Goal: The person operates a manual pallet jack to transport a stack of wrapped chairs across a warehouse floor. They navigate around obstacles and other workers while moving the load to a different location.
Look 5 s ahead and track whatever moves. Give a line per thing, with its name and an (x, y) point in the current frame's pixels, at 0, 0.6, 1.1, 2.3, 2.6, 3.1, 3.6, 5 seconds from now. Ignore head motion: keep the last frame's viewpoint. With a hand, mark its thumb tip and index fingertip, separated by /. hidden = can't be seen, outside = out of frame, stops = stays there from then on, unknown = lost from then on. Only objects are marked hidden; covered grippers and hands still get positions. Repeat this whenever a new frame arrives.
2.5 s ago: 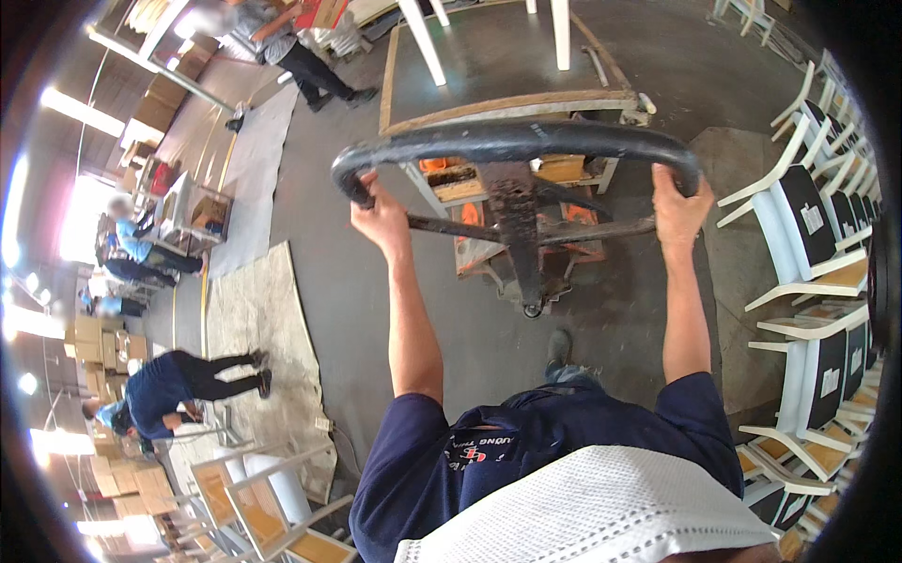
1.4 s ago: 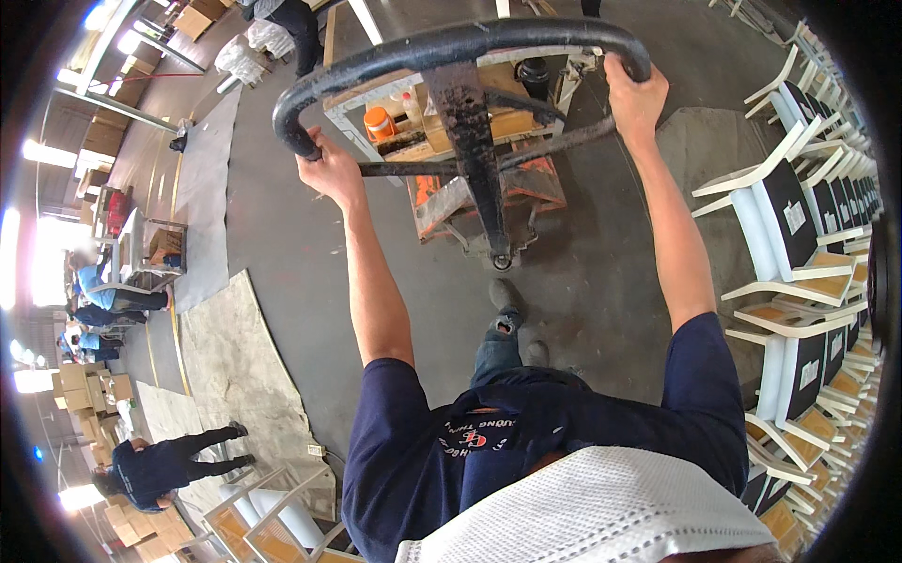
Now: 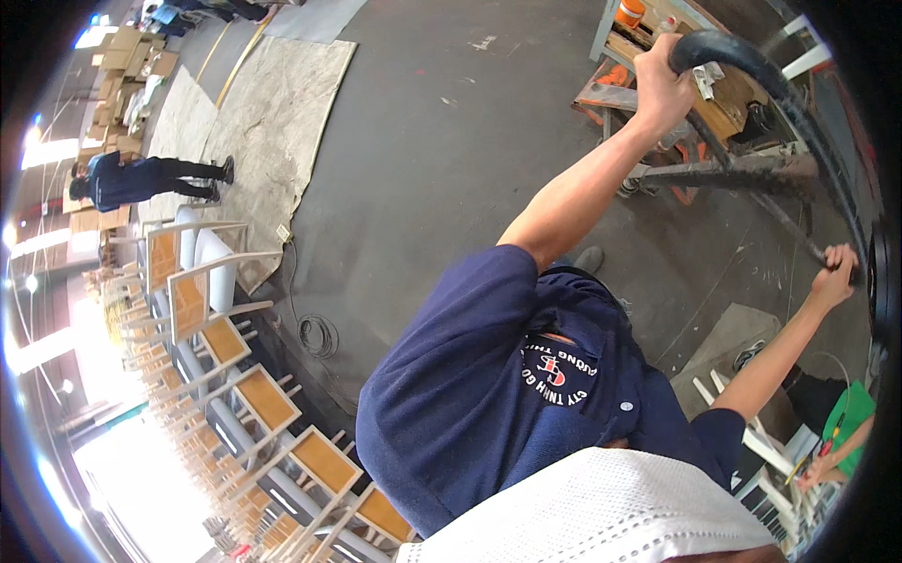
orange pallet jack with black handle: (691, 172) (725, 142) (732, 120) (699, 89) (698, 95) (730, 104) (760, 112) (766, 137)
left hand: (689, 62)/(687, 48) outside outside outside outside (726, 6)/(724, 1) outside outside
right hand: (845, 242)/(847, 260) (844, 215)/(844, 220) unknown

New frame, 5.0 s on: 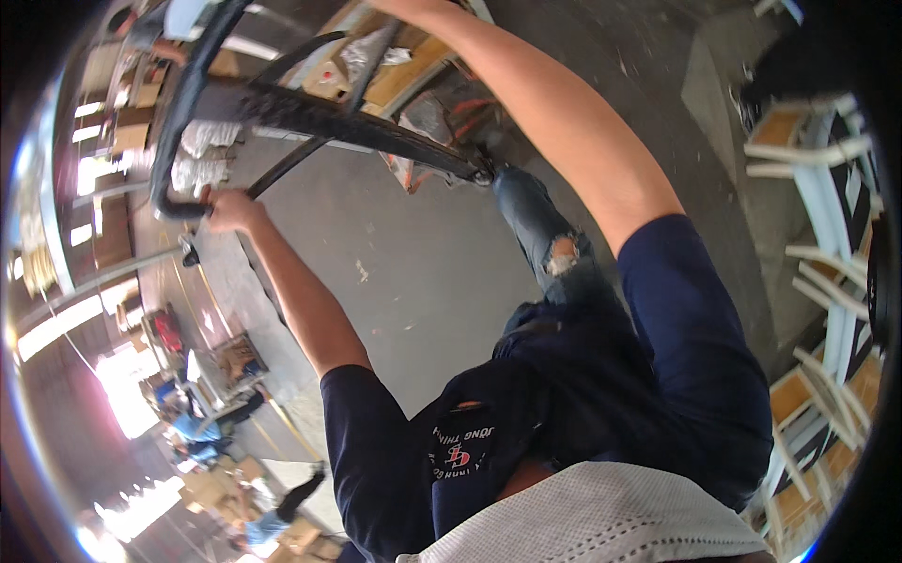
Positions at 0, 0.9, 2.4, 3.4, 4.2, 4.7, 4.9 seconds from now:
orange pallet jack with black handle: (395, 138) (346, 196) (401, 282) (422, 416) (530, 337) (507, 369) (506, 341)
metal-framed workbench with shelf: (345, 56) (345, 56) (345, 56) (345, 56) (345, 56) (363, 313) (348, 270)
left hand: (215, 214)/(211, 206) (225, 235)/(222, 229) (312, 339)/(295, 345) (418, 400)/(414, 387) (591, 429)/(580, 429) (573, 442)/(567, 441) (589, 433)/(583, 434)
right hand: outside outside (518, 56)/(514, 53) (447, 357)/(434, 335) (657, 417)/(661, 397) (652, 419)/(654, 405) (655, 407)/(655, 397)

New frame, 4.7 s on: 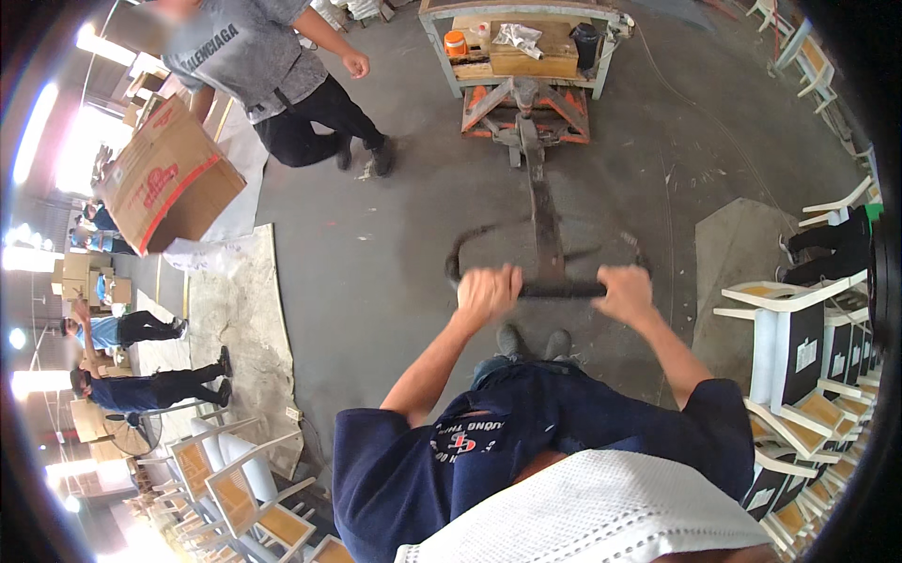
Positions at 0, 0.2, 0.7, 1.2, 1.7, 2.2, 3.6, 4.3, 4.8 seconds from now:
orange pallet jack with black handle: (533, 155) (531, 159) (537, 157) (542, 158) (538, 145) (552, 144) (539, 97) (531, 130) (533, 96)
metal-framed workbench with shelf: (524, 35) (518, 33) (530, 39) (540, 74) (532, 76) (544, 62) (532, 46) (531, 51) (530, 39)
left hand: (519, 279)/(508, 287) (521, 308)/(510, 314) (519, 268)/(508, 276) (523, 238)/(512, 246) (522, 204)/(511, 218) (529, 223)/(514, 233) (522, 156)/(512, 165) (525, 232)/(516, 237) (511, 90)/(499, 104)
right hand: (595, 309)/(604, 293) (590, 327)/(596, 312) (606, 283)/(611, 276) (617, 268)/(625, 254) (632, 231)/(631, 218) (623, 249)/(628, 235) (627, 172)/(621, 161) (615, 247)/(611, 234) (623, 120)/(626, 109)

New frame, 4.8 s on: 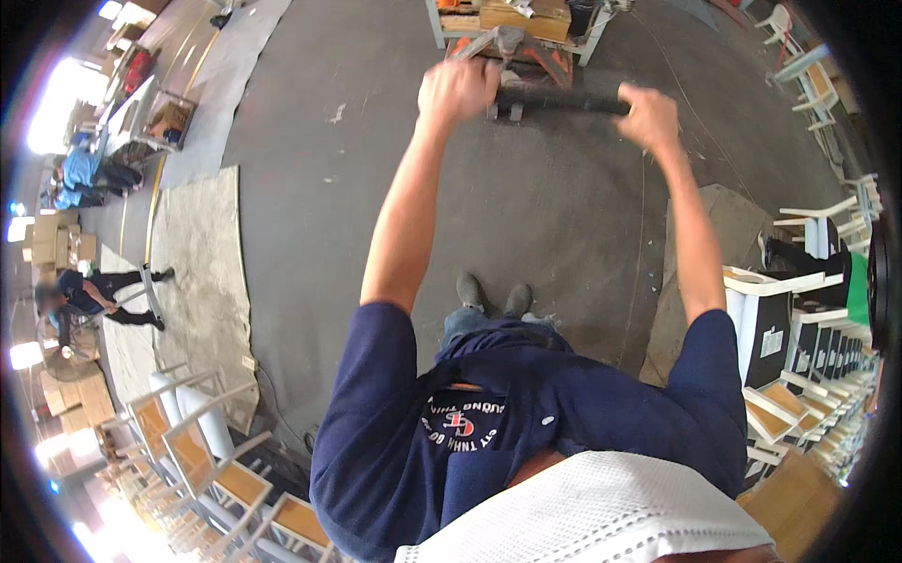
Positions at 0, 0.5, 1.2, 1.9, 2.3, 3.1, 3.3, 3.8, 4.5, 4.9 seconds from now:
orange pallet jack with black handle: (514, 82) (524, 97) (510, 113) (503, 104) (504, 119) (501, 124) (496, 123) (505, 124) (521, 128) (524, 96)
metal-framed workbench with shelf: (521, 17) (531, 9) (525, 35) (509, 4) (508, 5) outside outside (520, 14) (533, 32) (534, 27)
left hand: (489, 73)/(473, 86) (493, 165)/(472, 175) (496, 139)/(473, 154) (503, 144)/(481, 156) (493, 259)/(482, 258) (489, 283)/(477, 287) (502, 224)/(483, 234) (494, 251)/(483, 258) (490, 268)/(480, 273) (492, 68)/(471, 80)
right hand: (614, 122)/(620, 111) (601, 200)/(600, 186) (605, 180)/(607, 165) (608, 188)/(614, 172) (577, 279)/(578, 268) (562, 299)/(566, 292) (591, 258)/(591, 241) (587, 271)/(586, 263) (577, 290)/(580, 280) (629, 121)/(636, 111)

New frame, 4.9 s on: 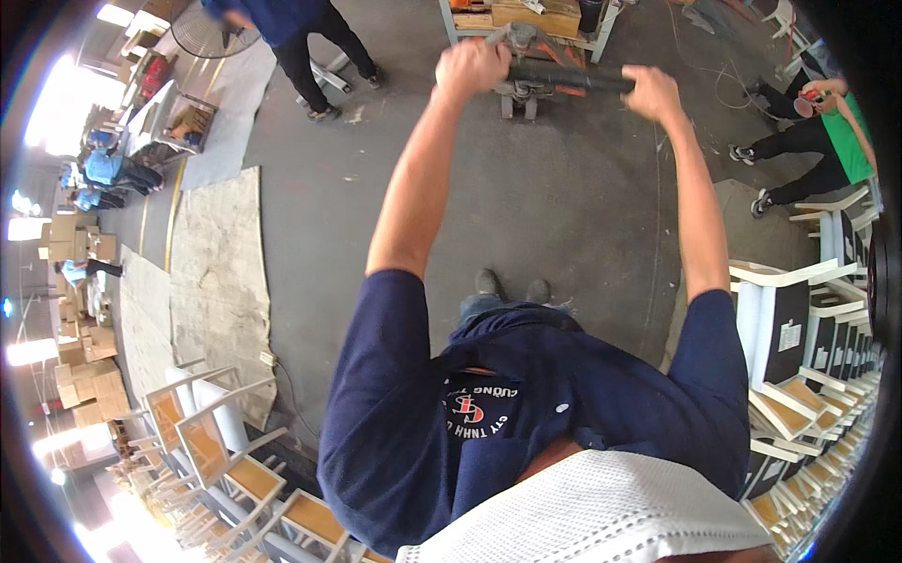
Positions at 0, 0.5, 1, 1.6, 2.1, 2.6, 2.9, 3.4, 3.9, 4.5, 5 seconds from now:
orange pallet jack with black handle: (528, 73) (538, 108) (532, 82) (538, 85) (531, 81) (522, 85) (505, 94) (533, 89) (532, 106) (543, 99) (535, 109)
metal-framed workbench with shelf: (533, 14) (550, 11) (524, 42) (520, 41) (496, 38) (521, 37) (542, 50) (534, 25) (534, 15) (544, 24) (547, 34)
left hand: (498, 50)/(482, 62) (512, 229)/(499, 235) (519, 55)/(504, 75) (524, 55)/(509, 74) (522, 54)/(508, 74) (520, 52)/(508, 69) (519, 124)/(507, 136) (519, 100)/(500, 107) (497, 261)/(490, 262) (504, 203)/(490, 206) (510, 128)/(498, 138)
right hand: (625, 92)/(630, 83) (586, 258)/(584, 236) (754, 548)/outside unknown

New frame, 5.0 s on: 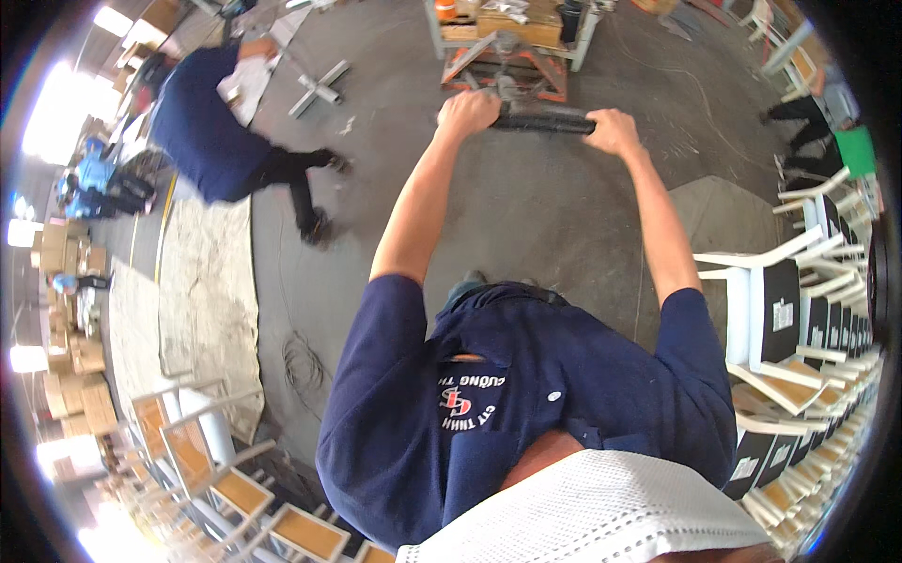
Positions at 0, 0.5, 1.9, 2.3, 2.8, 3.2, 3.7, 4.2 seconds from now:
orange pallet jack with black handle: (507, 87) (499, 130) (452, 97) (479, 36) outside outside outside (526, 10)
metal-framed workbench with shelf: (514, 21) (501, 38) (440, 3) outside outside outside outside outside
left hand: (486, 104)/(475, 116) (490, 154)/(484, 157) (496, 155)/(480, 129) outside outside outside outside outside
right hand: (585, 141)/(585, 127) (582, 181)/(583, 165) (639, 168)/(641, 143) (641, 8)/(643, 4) outside outside outside outside

